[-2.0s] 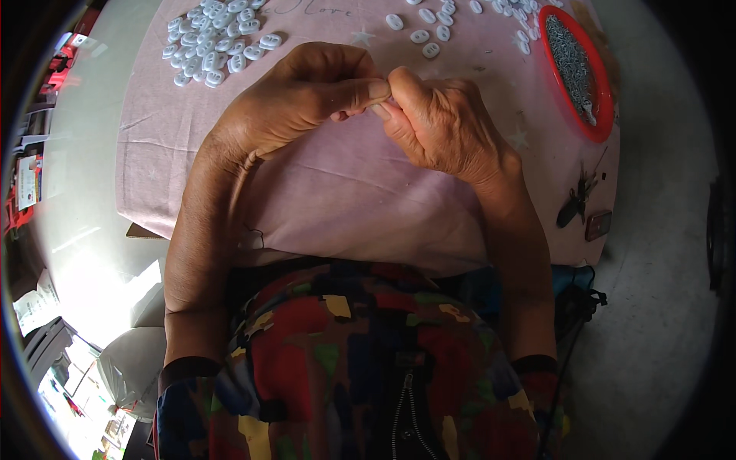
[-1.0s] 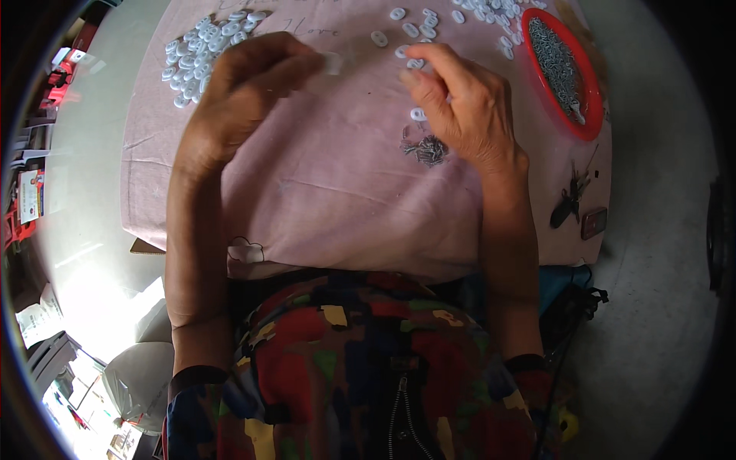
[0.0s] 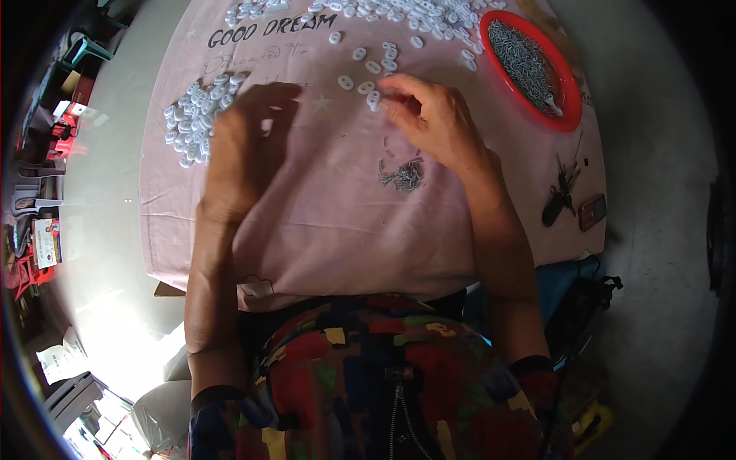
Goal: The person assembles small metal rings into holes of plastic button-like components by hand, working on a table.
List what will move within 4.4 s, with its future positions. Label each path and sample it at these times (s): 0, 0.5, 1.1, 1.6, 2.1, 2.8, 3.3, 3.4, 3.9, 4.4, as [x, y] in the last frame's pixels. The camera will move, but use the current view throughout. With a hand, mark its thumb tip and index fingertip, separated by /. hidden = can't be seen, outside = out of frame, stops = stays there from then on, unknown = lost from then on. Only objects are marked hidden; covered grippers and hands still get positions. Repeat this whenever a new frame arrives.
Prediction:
small white plastic insert: hidden hidden hidden [347, 75] [347, 117] [352, 118] [353, 122] [353, 123] [356, 122] [350, 116]
left hand: [292, 108]/[297, 89] [386, 48]/[384, 37] [359, 58]/[356, 52] [345, 77]/[343, 71] [338, 114]/[348, 110] [340, 117]/[349, 108] [347, 121]/[356, 115] [349, 122]/[357, 116] [352, 124]/[357, 115] [344, 119]/[348, 110]
right hand: [395, 102]/[395, 88] [433, 76]/[434, 67] [400, 127]/[402, 119] [412, 112]/[411, 103] [402, 110]/[402, 103] [375, 115]/[371, 101] [375, 116]/[369, 105] [375, 117]/[369, 106] [374, 119]/[368, 110] [369, 119]/[364, 108]

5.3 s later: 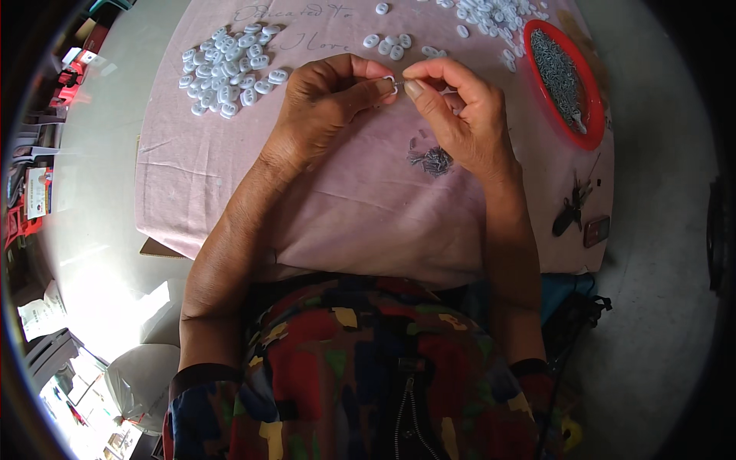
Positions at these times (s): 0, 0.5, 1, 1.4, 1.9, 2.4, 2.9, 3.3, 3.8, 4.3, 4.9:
small white plastic insert: [390, 85] [390, 87] [367, 65] [385, 78] [387, 82] [387, 85] [389, 87] [391, 85] [395, 89] [390, 85] [396, 86]
small metal spring: [400, 82] [396, 85] [379, 63] [396, 76] [398, 80] [397, 83] [398, 86] [400, 84] hidden hidden hidden
white oval two-hole plastic shell: hidden hidden [416, 88] [424, 75] [420, 79] [413, 81] [410, 84] [410, 81] [406, 81] [399, 75] [402, 77]
left hand: [383, 86]/[387, 79] [385, 87]/[388, 81] [361, 62]/[365, 59] [379, 81]/[383, 75] [380, 81]/[385, 75] [385, 86]/[387, 81] [385, 86]/[387, 83] [386, 86]/[388, 82] [387, 84]/[394, 80] [381, 75]/[387, 75] [380, 77]/[387, 80]
right hand: [415, 85]/[414, 78] [408, 88]/[408, 80] [423, 93]/[420, 77] [435, 70]/[410, 66] [426, 75]/[408, 66] [421, 83]/[406, 66] [417, 86]/[405, 69] [418, 86]/[405, 66] [417, 85]/[405, 68] [406, 85]/[398, 64] [392, 92]/[396, 59]

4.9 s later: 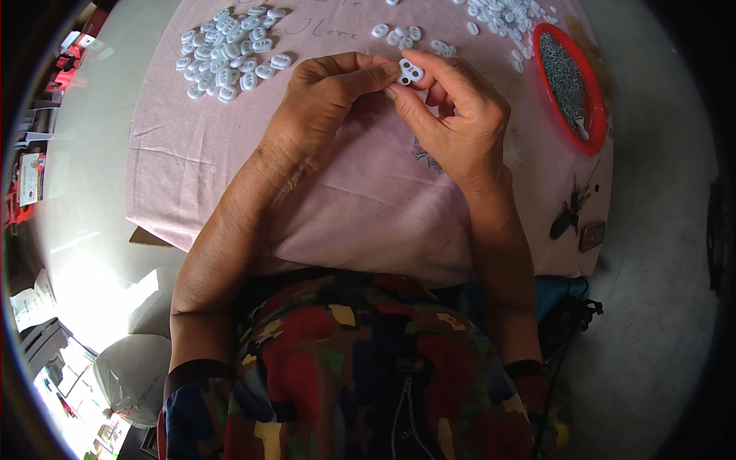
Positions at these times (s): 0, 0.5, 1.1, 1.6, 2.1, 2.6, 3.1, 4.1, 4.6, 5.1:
small white plastic insert: [405, 78] [409, 83] [408, 85] [402, 89] [396, 98] [390, 106] [389, 109] hidden hidden hidden
white oval two-hole plastic shell: [411, 69] [415, 76] [410, 80] [407, 82] [403, 93] [396, 104] stops
left hand: [389, 67]/[395, 72] [394, 67]/[404, 74] [396, 71]/[402, 78] [397, 77]/[400, 84] [394, 83]/[392, 92] [387, 90]/[385, 101] [389, 94]/[384, 103] [391, 97]/[390, 105] [388, 105]/[389, 109] [389, 98]/[388, 108]
right hand: [400, 84]/[407, 50] [404, 87]/[407, 53] [405, 89]/[402, 57] [400, 97]/[403, 51] [392, 108]/[406, 76] [378, 119]/[411, 104] [380, 115]/[410, 104] [384, 117]/[410, 105] unknown

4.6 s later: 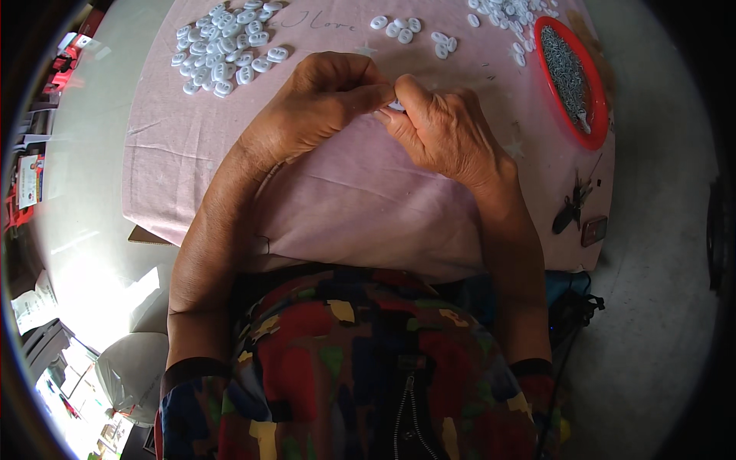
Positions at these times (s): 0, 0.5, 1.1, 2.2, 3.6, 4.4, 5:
white oval two-hole plastic shell: [396, 105] [397, 100] [398, 97] [393, 102] [414, 79] [238, 25] hidden
left hand: [389, 96]/[389, 100] [389, 89]/[388, 99] [391, 85]/[390, 94] [388, 92]/[390, 96] [392, 70]/[397, 72] [261, 21]/outside [418, 16]/[419, 4]

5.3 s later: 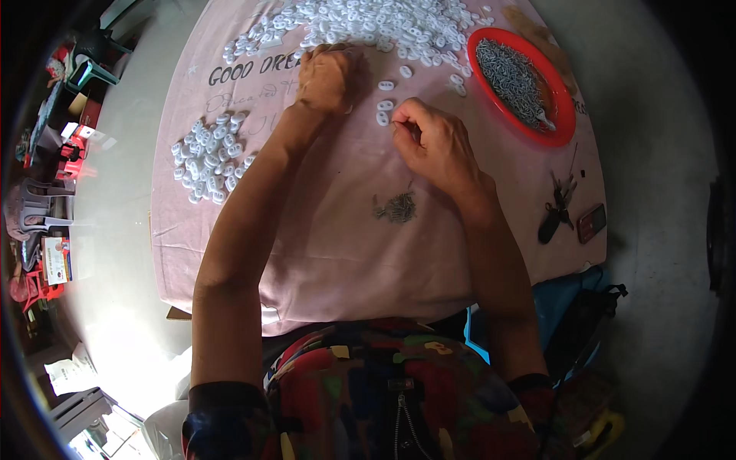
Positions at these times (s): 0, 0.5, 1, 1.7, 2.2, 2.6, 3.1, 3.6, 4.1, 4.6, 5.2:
small white plastic insert: hidden hidden [329, 134] [331, 146] [335, 148] [338, 152] stops
left hand: [354, 69]/[357, 54] [352, 81]/[352, 75] [323, 137]/[324, 132] [323, 145]/[330, 136] [329, 151]/[335, 139] [331, 154]/[337, 142] [335, 156]/[341, 143] [336, 158]/[340, 146] [331, 155]/[337, 142] [329, 153]/[335, 141] [334, 155]/[340, 144]
right hand: [401, 124]/[404, 120] [401, 117]/[401, 109] [404, 120]/[403, 111] [407, 113]/[403, 103] [404, 112]/[403, 103] [359, 147]/[361, 143] [356, 151]/[355, 147] stops

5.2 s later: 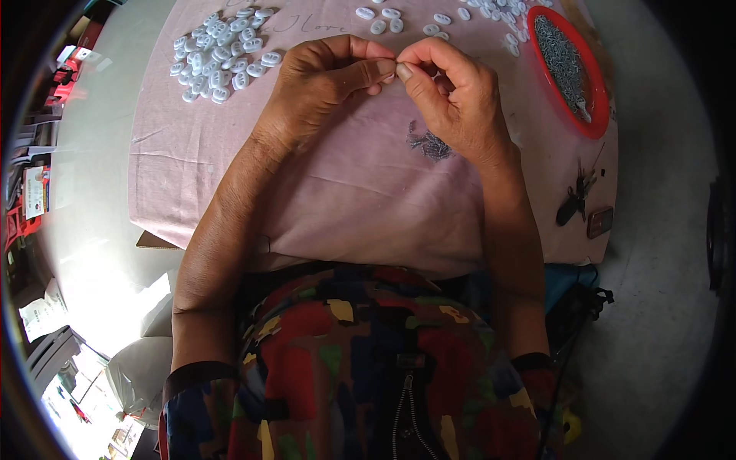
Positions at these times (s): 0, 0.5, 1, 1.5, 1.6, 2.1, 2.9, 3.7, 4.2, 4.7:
small white plastic insert: [392, 69] [374, 60] [383, 59] [384, 56] [385, 58] [384, 60] [391, 57] [389, 61] stops
small metal spring: [397, 61] [385, 48] [392, 49] [389, 48] [392, 46] [393, 47] hidden hidden hidden hidden
white oval two-hole plastic shell: hidden [429, 52] [419, 43] [401, 53] [408, 44] [404, 39] [400, 45] [396, 51] stops
left hand: [385, 65]/[392, 57] [369, 51]/[373, 47] [373, 52]/[382, 48] [375, 49]/[385, 46] [375, 50]/[385, 46] [380, 52]/[386, 48] [375, 50]/[382, 42] [378, 53]/[385, 44] [371, 50]/[383, 41] [369, 50]/[375, 47]
right hand: [406, 65]/[408, 63] [442, 57]/[443, 42] [431, 48]/[422, 38] [414, 55]/[406, 52] [420, 49]/[409, 50] [421, 42]/[406, 46] [411, 56]/[404, 47] [405, 63]/[405, 55] [404, 57]/[396, 37] [386, 72]/[390, 38]

